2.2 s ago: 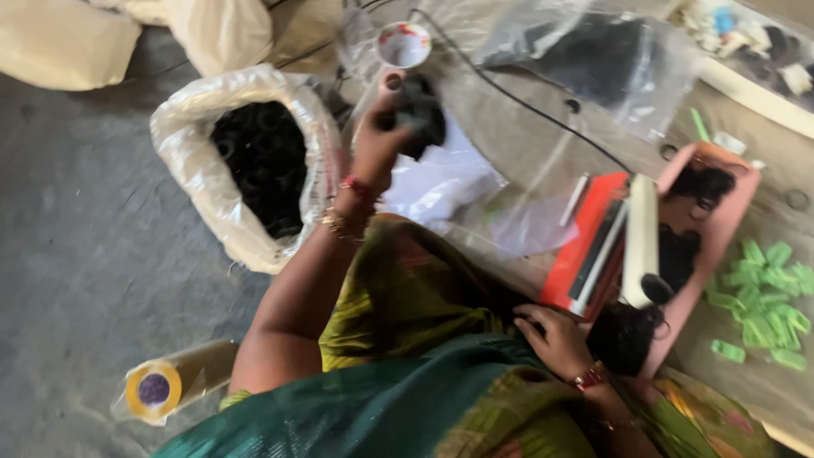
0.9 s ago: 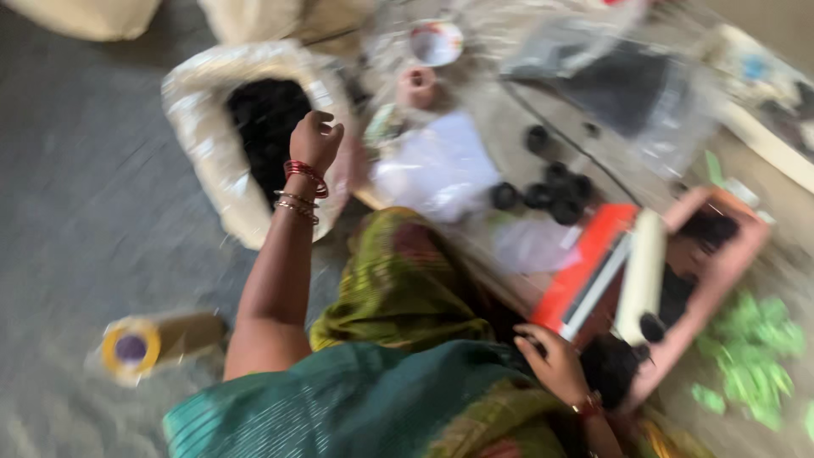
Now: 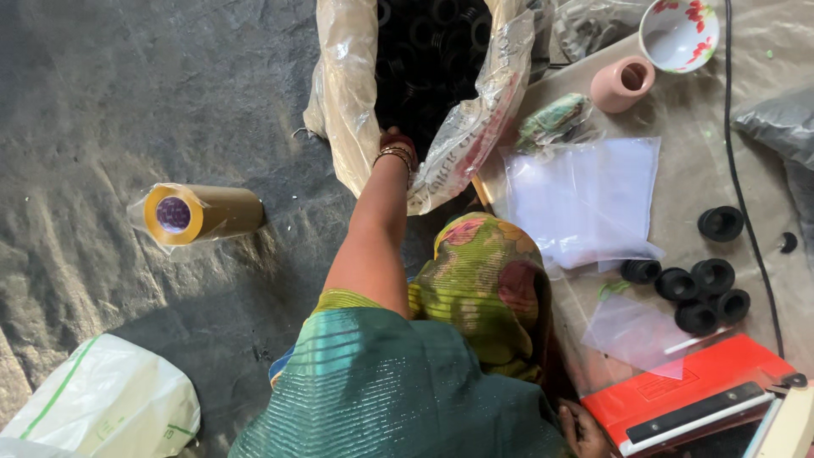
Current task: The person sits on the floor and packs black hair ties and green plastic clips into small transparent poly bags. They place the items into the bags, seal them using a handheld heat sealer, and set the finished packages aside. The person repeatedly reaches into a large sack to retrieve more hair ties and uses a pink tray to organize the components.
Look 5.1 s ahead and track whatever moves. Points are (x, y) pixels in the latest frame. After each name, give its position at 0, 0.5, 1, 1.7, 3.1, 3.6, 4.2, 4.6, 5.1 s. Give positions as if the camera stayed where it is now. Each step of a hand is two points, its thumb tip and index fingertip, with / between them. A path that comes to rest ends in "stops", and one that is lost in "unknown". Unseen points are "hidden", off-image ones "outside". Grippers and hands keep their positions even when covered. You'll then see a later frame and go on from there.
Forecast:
second bunch of thick black rings: hidden hidden hidden hidden (464, 85) (748, 238) (715, 249) stops
left hand: (424, 162)/(411, 142) (425, 132)/(434, 103) (427, 123)/(433, 105) (421, 122)/(431, 107) (475, 96)/(473, 59) (695, 269)/(730, 271) (680, 272)/(744, 263) (465, 119)/(463, 98) (395, 137)/(398, 104)
right hand: (562, 402)/(561, 391) (554, 403)/(552, 391) (554, 406)/(553, 396) (550, 411)/(550, 399) (541, 414)/(548, 399) (534, 410)/(540, 388) (545, 417)/(551, 397) stops

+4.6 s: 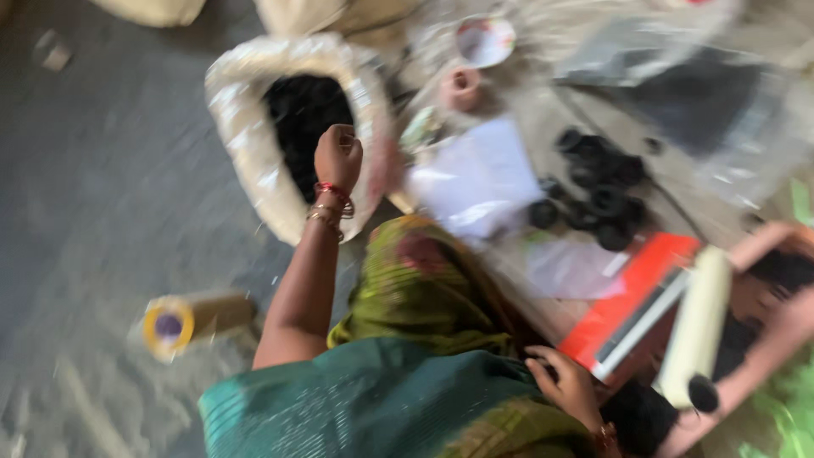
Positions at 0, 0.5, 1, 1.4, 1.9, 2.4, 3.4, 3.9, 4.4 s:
third bunch of thick black rings: hidden hidden hidden hidden hidden (336, 116) (674, 157) (683, 166) (683, 166)
left hand: (356, 143)/(349, 129) (340, 189)/(334, 164) (344, 201)/(334, 169) (345, 196)/(335, 165) (335, 185)/(331, 160) (339, 130)/(315, 98) (652, 199)/(705, 193) (498, 143)/(509, 127) (329, 168)/(323, 156)

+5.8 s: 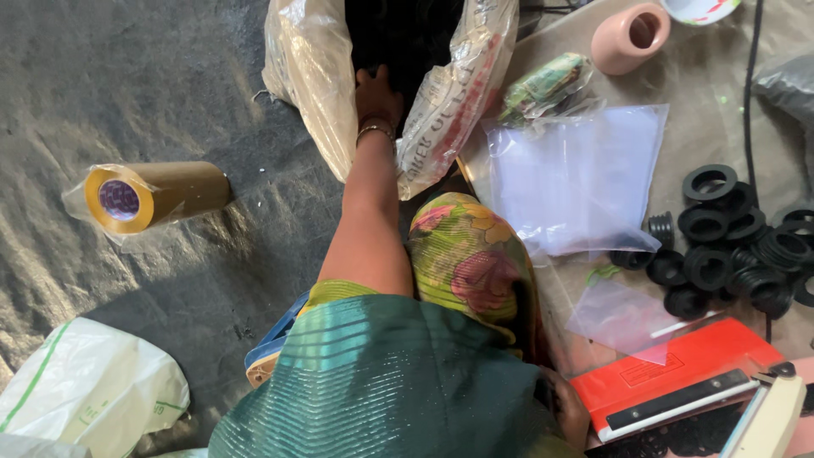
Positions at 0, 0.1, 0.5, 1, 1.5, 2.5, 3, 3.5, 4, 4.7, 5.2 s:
fourth bunch of thick black rings: hidden hidden (463, 56) (808, 239) (802, 237) hidden hidden hidden hidden hidden hidden
left hand: (395, 93)/(383, 69) (388, 77)/(376, 58) (451, 45)/(463, 38) (790, 248)/outside (777, 212)/outside (578, 335)/(577, 330) (483, 346)/(487, 324) (488, 353)/(485, 333) (487, 354)/(486, 336) (490, 360)/(486, 341) (499, 391)/(502, 374)
right hand: (537, 394)/(545, 368) (539, 391)/(551, 367) (551, 386)/(559, 373) (546, 387)/(551, 370) (557, 397)/(566, 377) (545, 400)/(555, 393) (541, 418)/(556, 412) (528, 414)/(538, 405) (528, 412)/(537, 404) (524, 411)/(538, 399) (519, 416)/(535, 398)

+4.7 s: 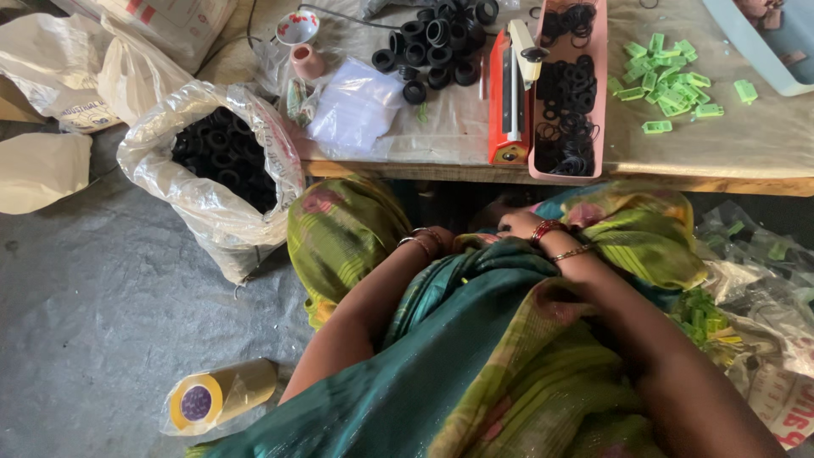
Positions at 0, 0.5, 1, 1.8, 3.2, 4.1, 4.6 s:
left hand: (459, 254)/(450, 254) (480, 255)/(475, 251) (479, 256)/(473, 256) (477, 247)/(471, 247) (434, 164)/(430, 159) (490, 200)/(478, 187) (466, 180)/(462, 169)
right hand: (490, 236)/(492, 226) (490, 240)/(488, 227) (481, 239)/(488, 227) (483, 231)/(491, 220) (519, 174)/(514, 175) (492, 210)/(505, 210) (497, 177)/(505, 174)

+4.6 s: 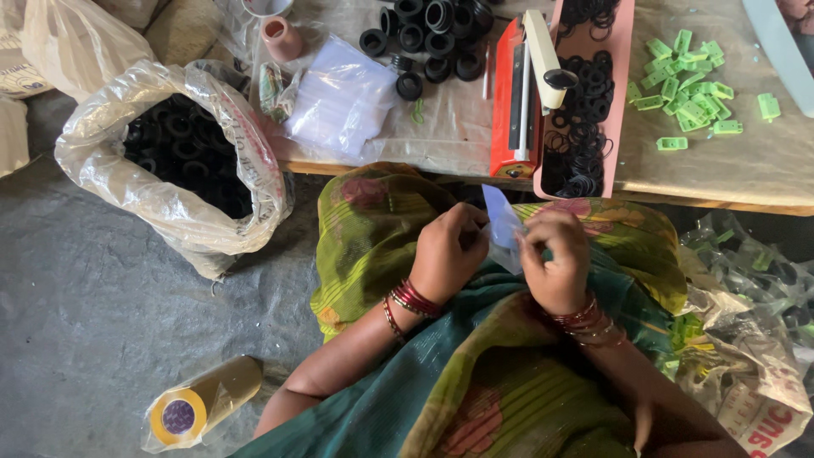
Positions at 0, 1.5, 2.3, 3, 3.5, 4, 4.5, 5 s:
small transparent poly bag: (505, 228) (503, 219) (508, 226) (494, 206) (436, 209) (418, 205) (489, 214) (411, 204)
left hand: (484, 235)/(480, 221) (495, 229)/(494, 220) (491, 237)/(508, 228) (482, 230)/(495, 214) (418, 227)/(425, 209) (402, 224)/(402, 202) (469, 238)/(484, 223) (404, 216)/(405, 200)
right hand: (521, 235)/(532, 238) (509, 234)/(511, 217) (505, 248)/(513, 220) (496, 242)/(500, 216) (442, 239)/(438, 215) (428, 234)/(419, 208) (495, 245)/(500, 221) (460, 187)/(463, 180)

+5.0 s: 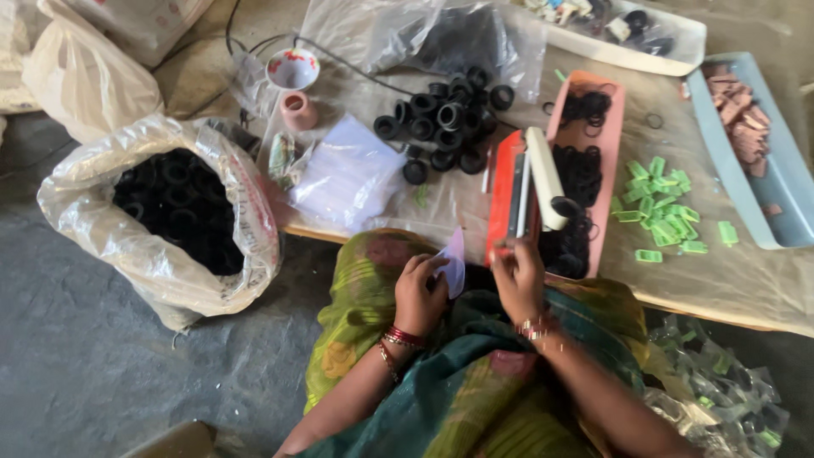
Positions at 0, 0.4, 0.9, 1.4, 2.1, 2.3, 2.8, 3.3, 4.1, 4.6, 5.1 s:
small transparent poly bag: (452, 263) (439, 259) (450, 259) (464, 263) (479, 272) (484, 269) (480, 258) (467, 231) (471, 225) stops
single thick black ring: (472, 160) (471, 155) (466, 235) (488, 302) (504, 283) (497, 276) (477, 258) (468, 230) (474, 223) stops
left hand: (443, 274)/(447, 259) (431, 268)/(433, 253) (443, 266)/(449, 251) (465, 293)/(477, 273) (470, 294)/(482, 265) (474, 298)/(491, 268) (462, 268)/(472, 240) (455, 247)/(463, 218) stops
right hand: (495, 253)/(499, 247) (466, 182)/(461, 174) (493, 258)/(490, 249) (489, 303)/(482, 296) (489, 282)/(502, 271) (487, 281)/(496, 262) (503, 265)/(507, 257) (563, 243)/(574, 243) (588, 188)/(586, 185) (588, 186)/(588, 181) (629, 230)/(619, 229)

